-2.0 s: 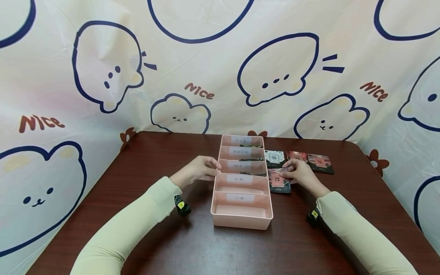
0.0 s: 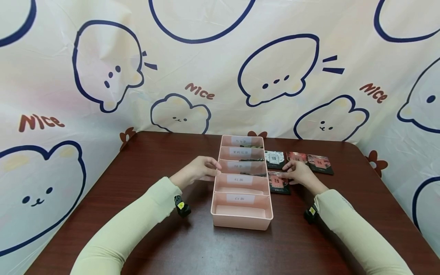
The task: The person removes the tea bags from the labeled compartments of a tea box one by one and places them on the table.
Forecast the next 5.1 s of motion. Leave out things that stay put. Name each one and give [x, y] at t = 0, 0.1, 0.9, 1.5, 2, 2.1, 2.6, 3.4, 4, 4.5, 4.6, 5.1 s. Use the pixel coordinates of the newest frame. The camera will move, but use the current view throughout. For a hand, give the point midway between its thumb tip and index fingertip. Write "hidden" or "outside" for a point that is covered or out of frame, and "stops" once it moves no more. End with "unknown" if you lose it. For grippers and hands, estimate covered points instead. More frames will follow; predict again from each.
green tea bag: [252, 173] [252, 173] [252, 173] [252, 173] [252, 173] [253, 173] [255, 169] [295, 154] [309, 169] [307, 182] [306, 183] [304, 185]
right hand: [277, 172] [277, 169] [263, 167] [257, 177] [257, 177] [256, 177] [261, 169] [304, 144] [314, 159] [307, 170] [306, 171] [303, 176]

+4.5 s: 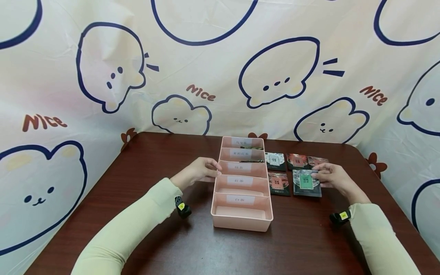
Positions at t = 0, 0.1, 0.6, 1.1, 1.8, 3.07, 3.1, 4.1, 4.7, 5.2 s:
green tea bag: [307, 183] [306, 184] [304, 187] [304, 186] [303, 187] [297, 185] stops
teal tea bag: [252, 161] [252, 161] [252, 161] [252, 161] [252, 161] [252, 161] [252, 161] [252, 160] [253, 159] [255, 152]
right hand: [307, 172] [306, 173] [303, 178] [302, 178] [301, 178] [259, 155] [258, 156] [255, 164] [259, 165] [262, 151]

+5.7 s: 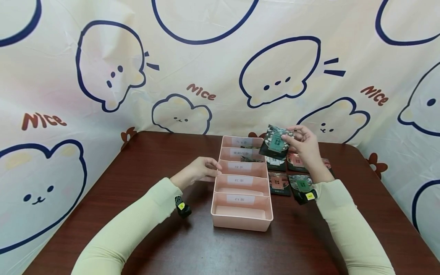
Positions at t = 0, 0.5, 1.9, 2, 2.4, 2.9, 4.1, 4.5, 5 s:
teal tea bag: [276, 143] [307, 151] [333, 188] [332, 188] stops
right hand: [281, 133] [312, 141] [328, 179] [327, 180] [325, 181] [326, 182] [312, 152] [282, 141] [258, 155]

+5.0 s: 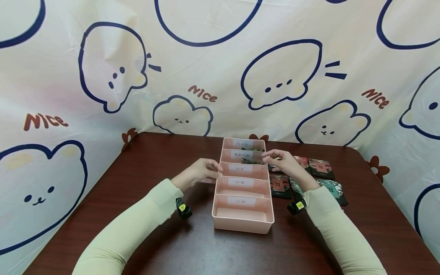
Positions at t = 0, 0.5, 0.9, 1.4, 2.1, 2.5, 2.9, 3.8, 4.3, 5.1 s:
teal tea bag: [252, 160] [253, 161] [253, 162] [253, 159] [275, 150] [294, 158] [298, 179] [286, 212] stops
right hand: [259, 157] [255, 164] [256, 166] [258, 162] [283, 146] [301, 149] [300, 167] [281, 200] [278, 203] [278, 204]

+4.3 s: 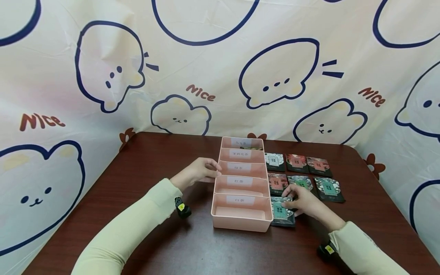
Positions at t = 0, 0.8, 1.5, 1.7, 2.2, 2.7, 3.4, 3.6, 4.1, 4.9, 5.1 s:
right hand: [277, 201] [277, 202] [277, 202] [277, 202] [279, 196] [282, 168] [264, 137] [258, 143] [254, 149] stops

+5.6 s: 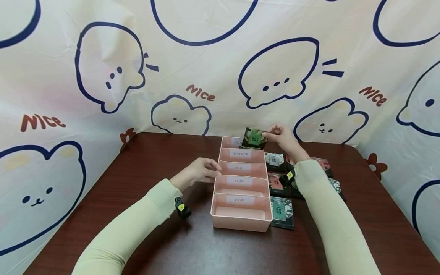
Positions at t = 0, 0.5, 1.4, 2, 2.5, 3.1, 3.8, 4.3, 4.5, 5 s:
lime green tea bag: [254, 139] [268, 132] [299, 164] [308, 194] [313, 212] [309, 214] stops
right hand: [261, 134] [275, 123] [305, 152] [310, 182] [312, 199] [308, 203] [307, 204] [307, 204] [307, 198] [290, 140]

